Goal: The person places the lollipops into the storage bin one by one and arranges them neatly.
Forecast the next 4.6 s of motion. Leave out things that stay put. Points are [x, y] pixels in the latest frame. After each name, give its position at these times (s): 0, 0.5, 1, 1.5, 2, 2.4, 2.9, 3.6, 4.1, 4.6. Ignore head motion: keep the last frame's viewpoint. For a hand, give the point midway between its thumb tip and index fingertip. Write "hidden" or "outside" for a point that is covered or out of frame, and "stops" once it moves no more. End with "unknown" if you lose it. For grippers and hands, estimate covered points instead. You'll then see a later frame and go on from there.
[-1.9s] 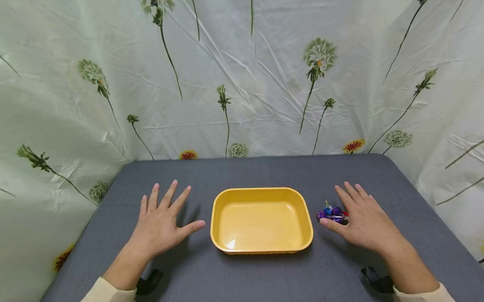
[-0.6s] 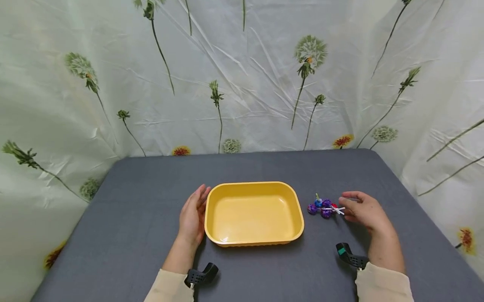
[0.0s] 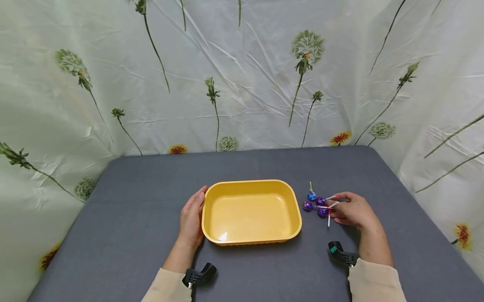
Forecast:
red lollipop: [330, 210] [334, 207] [335, 194] [327, 187] [295, 193] [267, 200] [236, 205] [218, 208] [217, 214] [217, 215]
right hand: [329, 202] [332, 199] [335, 186] [326, 183] [293, 187] [264, 195] [232, 202] [215, 204] [212, 210] [213, 211]

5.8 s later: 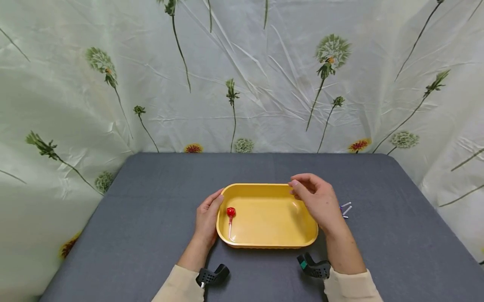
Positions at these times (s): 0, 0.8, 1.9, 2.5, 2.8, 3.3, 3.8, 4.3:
purple lollipop: [338, 208] [338, 208] [332, 207] [335, 200] [335, 200] [336, 200] [337, 196] [336, 188]
right hand: [290, 181] [346, 196] [334, 204] [337, 197] [337, 197] [338, 198] [339, 191] [336, 184]

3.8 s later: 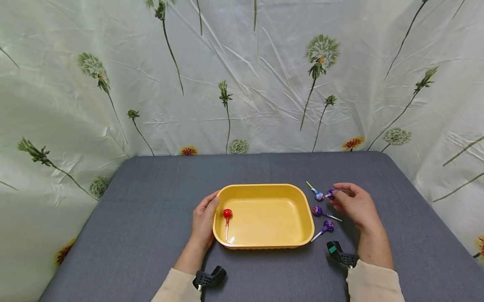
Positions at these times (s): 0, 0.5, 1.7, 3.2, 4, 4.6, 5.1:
purple lollipop: [330, 194] [329, 186] [259, 205] [239, 217] stops
right hand: [333, 189] [330, 182] [257, 200] [233, 213] stops

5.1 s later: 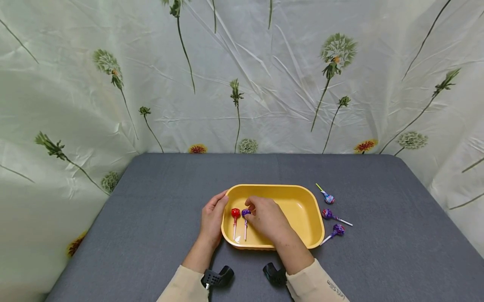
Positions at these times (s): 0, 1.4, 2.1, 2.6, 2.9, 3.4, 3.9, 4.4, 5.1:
blue lollipop with yellow stick: [327, 197] [327, 197] [327, 197] [327, 197] [327, 197] [327, 197] [327, 196] [326, 196] [333, 187]
right hand: [242, 213] [286, 187] [336, 168] [349, 170] [343, 176] [337, 188] [331, 196] [331, 196] [337, 184]

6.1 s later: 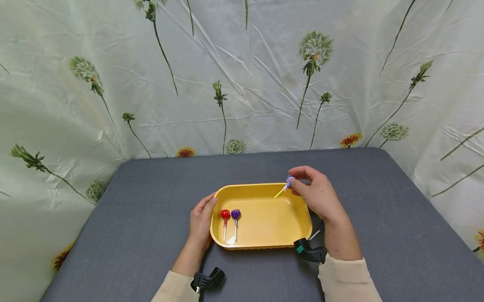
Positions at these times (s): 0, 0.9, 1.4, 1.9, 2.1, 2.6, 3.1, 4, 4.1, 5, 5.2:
blue lollipop with yellow stick: [288, 185] [280, 186] [273, 191] [255, 203] [249, 209] [246, 212] [247, 214] [247, 217] stops
right hand: [288, 177] [276, 180] [269, 185] [251, 198] [245, 204] [242, 207] [243, 209] stops

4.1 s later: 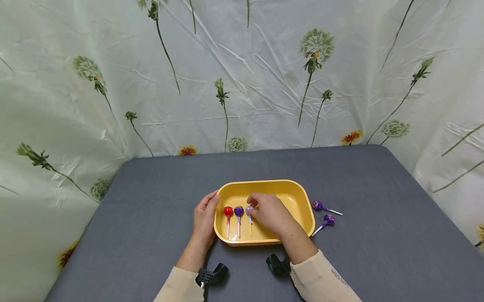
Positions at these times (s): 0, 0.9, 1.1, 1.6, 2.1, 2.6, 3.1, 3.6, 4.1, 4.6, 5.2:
purple and pink lollipop: [320, 206] [320, 206] [320, 206] [320, 206] [320, 206] [318, 205] [318, 205] [321, 202] [318, 196] [311, 188] [285, 197]
right hand: [245, 210] [244, 210] [244, 209] [249, 207] [318, 187] [315, 199] [313, 200] [316, 196] [314, 189] [306, 180] [284, 189]

